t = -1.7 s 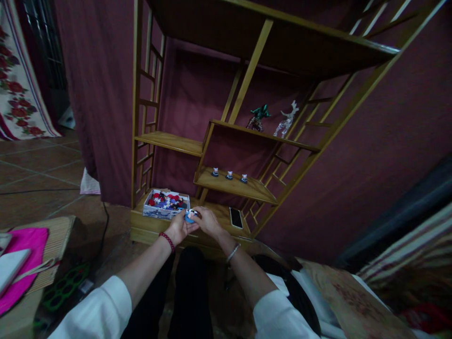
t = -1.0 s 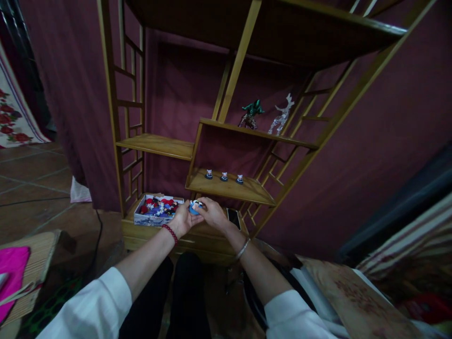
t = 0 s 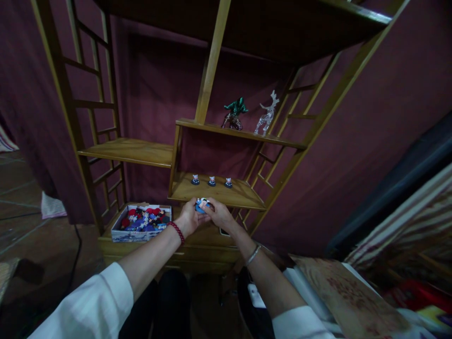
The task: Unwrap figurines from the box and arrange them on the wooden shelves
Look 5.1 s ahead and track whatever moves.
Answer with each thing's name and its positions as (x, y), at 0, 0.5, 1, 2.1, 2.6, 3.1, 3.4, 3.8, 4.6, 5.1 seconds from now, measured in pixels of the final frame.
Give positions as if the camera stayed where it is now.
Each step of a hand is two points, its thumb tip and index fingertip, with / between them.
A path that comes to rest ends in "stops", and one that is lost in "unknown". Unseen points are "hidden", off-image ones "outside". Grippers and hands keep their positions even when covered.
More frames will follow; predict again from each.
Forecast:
blue and white figurine on light blue base: (202, 205) (215, 200) (229, 198) (246, 191) (245, 189) (244, 186) (242, 184) stops
left hand: (196, 199)/(205, 203) (210, 195)/(219, 199) (223, 200)/(225, 198) (244, 204)/(247, 199) (247, 203)/(247, 200) (249, 206)/(247, 200) (248, 207)/(245, 198) (248, 208)/(244, 197) (246, 204)/(244, 200) (237, 205)/(239, 202)
right hand: (201, 206)/(201, 205) (211, 207)/(212, 197) (226, 202)/(228, 194) (243, 194)/(245, 187) unknown

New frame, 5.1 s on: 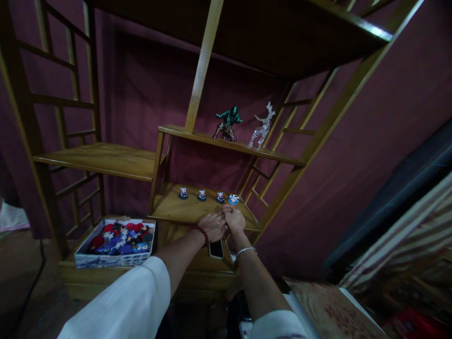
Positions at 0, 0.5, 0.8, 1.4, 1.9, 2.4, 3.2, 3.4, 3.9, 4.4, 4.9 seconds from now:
left hand: (228, 227)/(230, 222) (178, 203)/(177, 198) (181, 202)/(175, 193) (188, 197)/(180, 192) (187, 197)/(181, 194) stops
right hand: (226, 208)/(225, 208) (205, 203)/(212, 198) (203, 201)/(211, 195) (199, 198)/(205, 194) (198, 197)/(203, 194) (194, 196)/(200, 193) (193, 196)/(199, 192) (210, 196)/(214, 194) (218, 198)/(225, 198) (213, 198)/(218, 196) (211, 198)/(216, 195)

